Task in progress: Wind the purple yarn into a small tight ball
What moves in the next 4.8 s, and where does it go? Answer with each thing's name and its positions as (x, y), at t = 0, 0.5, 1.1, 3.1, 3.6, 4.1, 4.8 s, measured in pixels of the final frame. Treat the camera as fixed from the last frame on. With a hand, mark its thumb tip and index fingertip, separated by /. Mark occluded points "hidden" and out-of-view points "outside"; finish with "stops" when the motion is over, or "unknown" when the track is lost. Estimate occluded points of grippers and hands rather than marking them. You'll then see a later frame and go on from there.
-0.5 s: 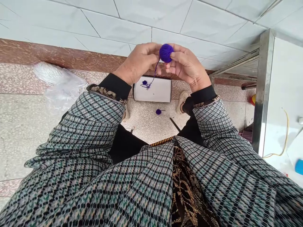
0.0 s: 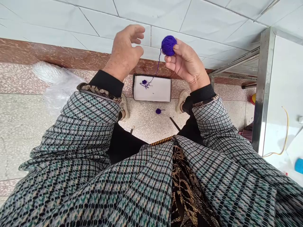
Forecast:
large purple yarn ball: (169, 45) (163, 43) (165, 33) (237, 11) (279, 17) (225, 17) (165, 44)
left hand: (141, 56)/(146, 34) (142, 45)/(134, 24) (157, 59)/(157, 61) (154, 73)/(146, 77) unknown
right hand: (163, 45)/(170, 42) (161, 45)/(164, 38) (162, 35)/(169, 34) (239, 6)/outside (280, 20)/(272, 21) (216, 15)/(214, 20) (164, 47)/(162, 38)

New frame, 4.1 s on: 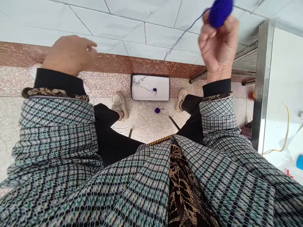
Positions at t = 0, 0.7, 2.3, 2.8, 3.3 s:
large purple yarn ball: (221, 11) (160, 41) (221, 10) (269, 21) (261, 8)
right hand: (211, 9)/(210, 15) (159, 45)/(157, 36) (222, 4)/(219, 1) (251, 38)/(248, 46) (256, 11)/(272, 9)

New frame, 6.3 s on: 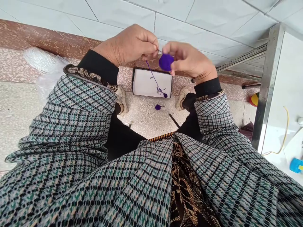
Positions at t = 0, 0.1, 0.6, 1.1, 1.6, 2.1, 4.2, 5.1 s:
large purple yarn ball: (166, 62) (181, 31) (175, 52) (190, 17) (175, 26) (173, 24) hidden (186, 20)
left hand: (162, 55)/(154, 60) (165, 59)/(155, 62) (162, 62)/(161, 70) unknown
right hand: (164, 67)/(164, 54) (173, 41)/(176, 27) (169, 58)/(176, 46) (184, 22)/(191, 11) (168, 31)/(175, 23) (167, 30)/(174, 22) unknown

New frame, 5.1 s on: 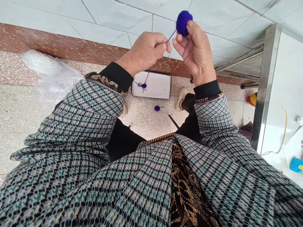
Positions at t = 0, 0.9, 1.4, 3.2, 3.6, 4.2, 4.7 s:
large purple yarn ball: (184, 23) (188, 21) (195, 13) (295, 26) (226, 14) (163, 52) (162, 58)
left hand: (160, 51)/(166, 57) (160, 65)/(158, 71) (158, 64)/(158, 70) unknown
right hand: (178, 25)/(187, 27) (180, 28)/(190, 24) (184, 24)/(194, 18) (215, 76)/(235, 73) (228, 9)/(230, 19) (159, 49)/(163, 49) (155, 56)/(164, 52)

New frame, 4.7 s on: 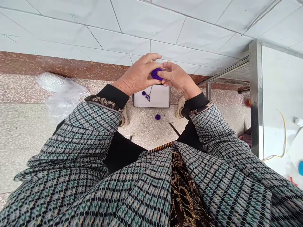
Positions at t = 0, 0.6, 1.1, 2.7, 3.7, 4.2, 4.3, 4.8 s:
large purple yarn ball: (157, 74) (173, 61) (163, 89) (268, 31) (176, 56) (194, 40) (197, 37) (193, 38)
left hand: (161, 82)/(163, 71) (157, 78)/(155, 81) (154, 83)/(151, 86) (116, 64)/(112, 71) (142, 63)/(145, 58) (161, 71)/(162, 73) (159, 78)/(157, 82) (137, 70)/(135, 68)
right hand: (152, 72)/(159, 68) (166, 56)/(172, 57) (164, 93)/(160, 85) (191, 73)/(196, 72) (179, 41)/(172, 53) unknown

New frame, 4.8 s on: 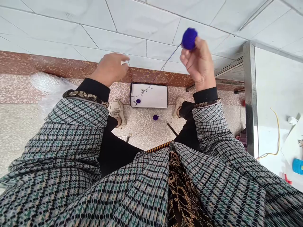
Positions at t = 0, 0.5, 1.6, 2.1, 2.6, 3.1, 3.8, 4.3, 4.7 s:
large purple yarn ball: (189, 38) (168, 50) (162, 86) (188, 35) (261, 44) (239, 25) (217, 32) (216, 34) (165, 56)
left hand: (135, 69)/(132, 68) (159, 70)/(161, 71) (158, 80)/(149, 82) (160, 87)/(153, 91) unknown
right hand: (190, 36)/(194, 39) (161, 43)/(167, 46) (163, 87)/(162, 76) (190, 34)/(195, 37) (263, 47)/(266, 46) (236, 31)/(244, 25) (216, 33)/(223, 35) (216, 39)/(220, 40) (162, 53)/(166, 53)

